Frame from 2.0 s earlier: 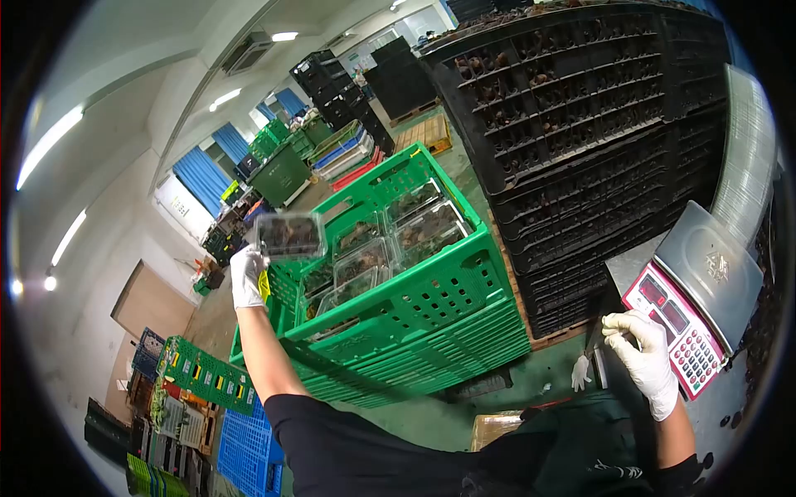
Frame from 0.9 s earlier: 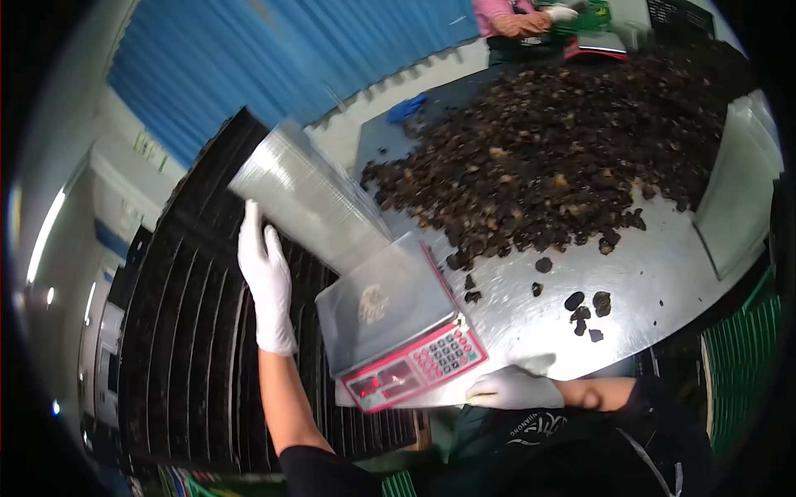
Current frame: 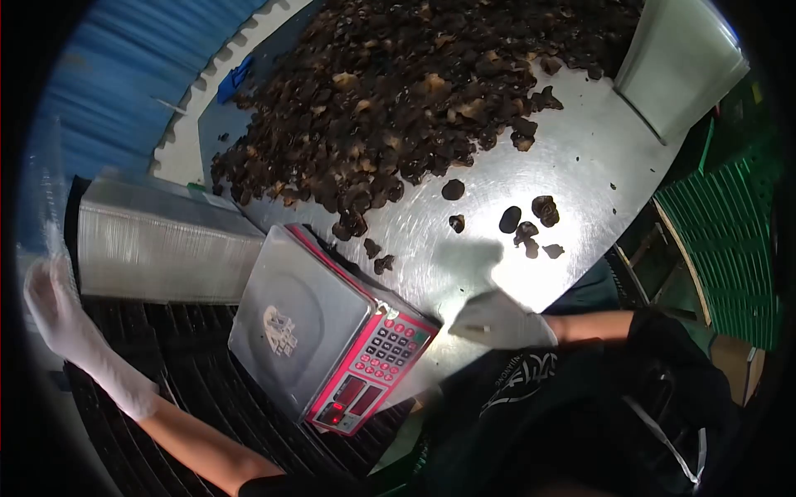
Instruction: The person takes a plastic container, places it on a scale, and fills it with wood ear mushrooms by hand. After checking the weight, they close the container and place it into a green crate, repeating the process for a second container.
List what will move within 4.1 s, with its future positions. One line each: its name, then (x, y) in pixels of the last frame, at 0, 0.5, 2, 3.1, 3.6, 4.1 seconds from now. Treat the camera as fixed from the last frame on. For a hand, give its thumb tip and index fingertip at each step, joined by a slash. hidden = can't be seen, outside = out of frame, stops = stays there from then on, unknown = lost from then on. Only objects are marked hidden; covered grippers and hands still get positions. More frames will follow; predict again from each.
clear plastic clamshell container: (45, 211) (305, 327) (293, 324) stops
small bunch of wood ear mushrooms: (530, 226) (530, 226) (530, 226) (546, 217) (524, 209) (301, 339)
left hand: (59, 268)/(48, 262) (349, 373)/(340, 356) (449, 345)/(445, 326) (526, 244)/(536, 226) (537, 269)/(534, 266) (291, 387)/(268, 365)
right hand: (454, 333)/(458, 330) (393, 267)/(371, 254) (569, 318)/(569, 308) (555, 215)/(547, 194) (525, 220)/(517, 209) (313, 308)/(282, 243)

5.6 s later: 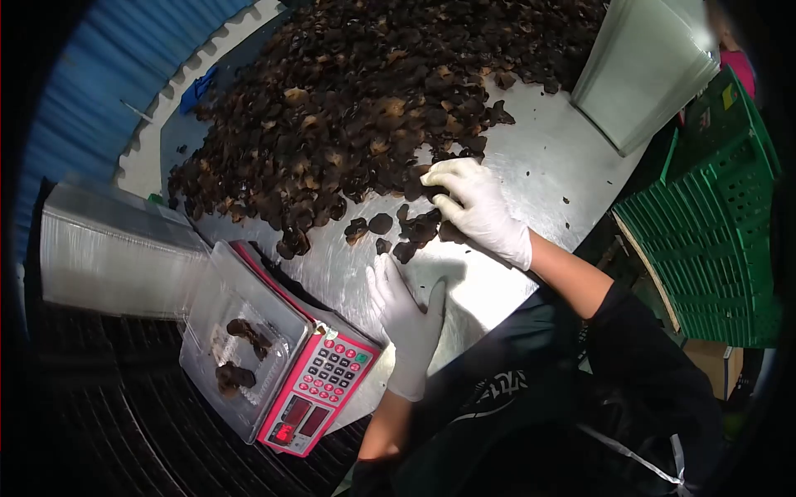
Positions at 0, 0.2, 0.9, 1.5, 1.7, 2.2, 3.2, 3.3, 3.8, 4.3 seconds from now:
large handful of wood ear mushrooms: (420, 229) (414, 235) (430, 234) (430, 248) stops
left hand: (442, 284)/(388, 259) (443, 284)/(386, 260) (440, 270)/(424, 239) (432, 288)/(428, 275) (401, 243)/(373, 222) (422, 262)/(396, 239) (413, 268)/(379, 244) (411, 270)/(379, 244) (419, 265)/(381, 243) (420, 264)/(380, 241)
right hand: (437, 204)/(428, 187) (422, 245)/(417, 222) (473, 237)/(470, 221) (454, 199)/(451, 181) (454, 222)/(449, 205) (432, 220)/(432, 206) (423, 162)/(417, 158) (432, 187)/(424, 183) (405, 195)/(394, 179) (394, 197)/(396, 180)

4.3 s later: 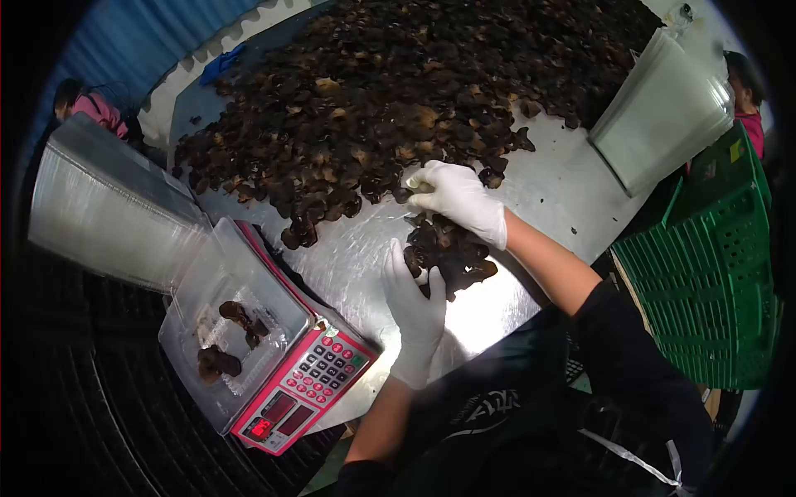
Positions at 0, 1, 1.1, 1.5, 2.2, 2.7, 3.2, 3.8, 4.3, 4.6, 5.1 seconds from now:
large handful of wood ear mushrooms: (450, 255) (470, 255) (472, 256) (481, 265) (481, 265) (481, 265) (481, 265) (481, 265) (478, 265) (481, 261) (475, 238)
left hand: (431, 273)/(396, 243) (457, 237)/(436, 207) (463, 249)/(450, 224) (459, 220)/(451, 203) (462, 214)/(454, 209) (449, 171)/(443, 167) (452, 224)/(457, 205) (428, 314)/(413, 274) (476, 325)/(406, 255) (485, 304)/(429, 225) (472, 262)/(461, 208)
right hand: (414, 203)/(417, 186) (482, 198)/(479, 181) (483, 215)/(481, 204) (473, 181)/(471, 167) (503, 172)/(506, 160) (510, 182)/(511, 157) (487, 190)/(483, 181) (601, 277)/(601, 275) (532, 279)/(508, 194) (511, 292)/(478, 214) (475, 265)/(468, 210)

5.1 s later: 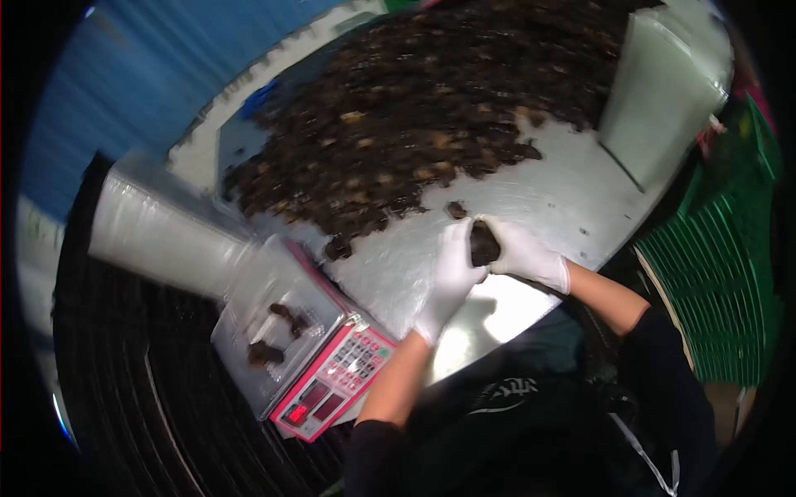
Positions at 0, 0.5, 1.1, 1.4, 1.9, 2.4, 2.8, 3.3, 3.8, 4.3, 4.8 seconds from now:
large handful of wood ear mushrooms: (483, 244) (301, 297) (276, 340) stops
few wood ear mushrooms: hidden hidden hidden hidden hidden hidden (470, 180) (479, 177) (451, 219) (407, 200) (252, 330)
left hand: (484, 265)/(470, 218) (319, 312)/(268, 270) (267, 365)/(233, 335) (305, 371)/(289, 349) (457, 214)/(453, 199) (416, 230)/(426, 215) (411, 195)/(404, 190) (387, 206)/(387, 206) (350, 239)/(352, 227) (490, 305)/(501, 291) (227, 340)/(220, 321)
right hand: (485, 268)/(476, 220) (325, 305)/(286, 261) (293, 333)/(264, 294) (481, 278)/(482, 252) (526, 258)/(528, 253) (452, 175)/(455, 164) (459, 166)/(452, 164) (466, 167)/(460, 169) (444, 232)/(448, 220) (397, 220)/(405, 215) (252, 341)/(244, 324)

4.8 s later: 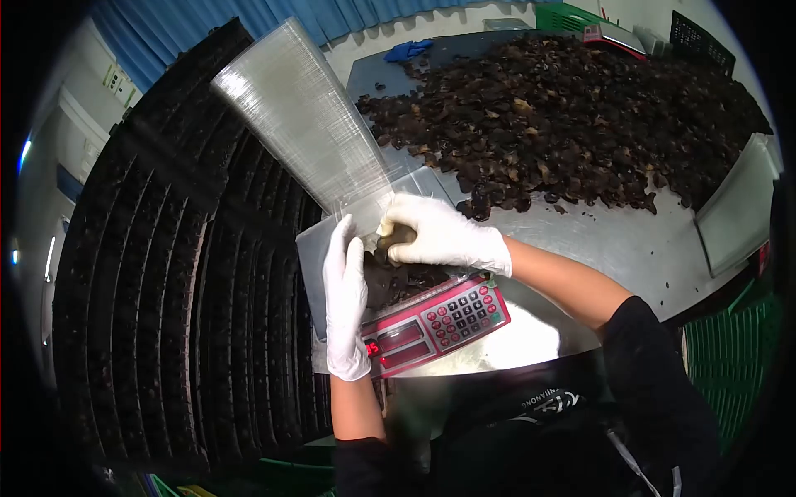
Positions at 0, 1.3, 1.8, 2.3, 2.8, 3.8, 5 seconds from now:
clear plastic clamshell container: (388, 255) (396, 251) (404, 263) (408, 282) (307, 392) hidden hidden
large handful of wood ear mushrooms: (398, 276) (398, 276) (400, 261) (405, 282) (311, 399) hidden hidden
left hand: (355, 240)/(350, 219) (343, 256)/(326, 233) (354, 284)/(339, 265) (383, 354)/(371, 328) (321, 472)/(301, 458) unknown
right hand: (394, 251)/(390, 230) (485, 258)/(474, 238) (467, 246)/(463, 262) (471, 274)/(462, 267) (390, 386)/(374, 364) (419, 390)/(415, 390) (427, 419)/(421, 417)

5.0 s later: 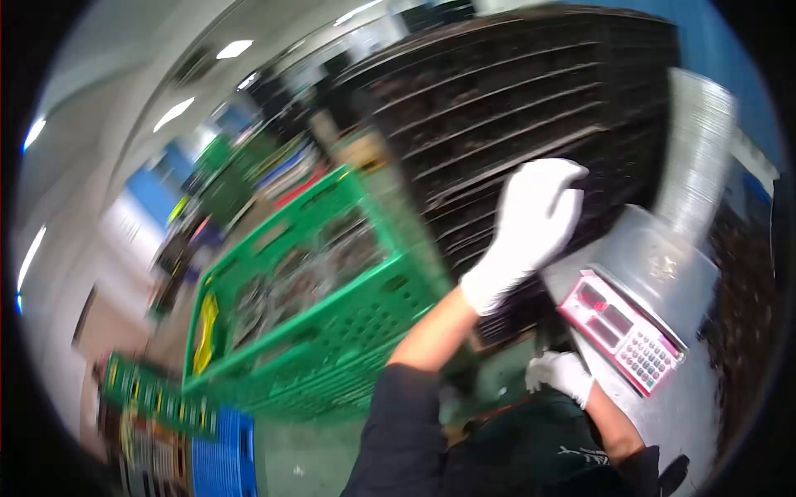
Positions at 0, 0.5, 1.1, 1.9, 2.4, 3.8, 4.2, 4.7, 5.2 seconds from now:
clear plastic clamshell container: hidden hidden (673, 47) (671, 288) stops
left hand: (571, 191)/(575, 170) (702, 95)/(712, 81) (676, 47)/(672, 38) (655, 335)/(670, 313) (737, 319)/(729, 291) (651, 436)/(672, 417) (654, 435)/(678, 418) (685, 426)/(700, 419) (679, 405)/(695, 393)
right hand: (540, 374)/(536, 370) (613, 409)/(620, 393) (605, 401)/(608, 390) (714, 382)/(719, 371) (727, 392)/(739, 379) (695, 327)/(704, 318) (721, 405)/(736, 388) (663, 449)/(683, 436) (694, 420)/(705, 407)

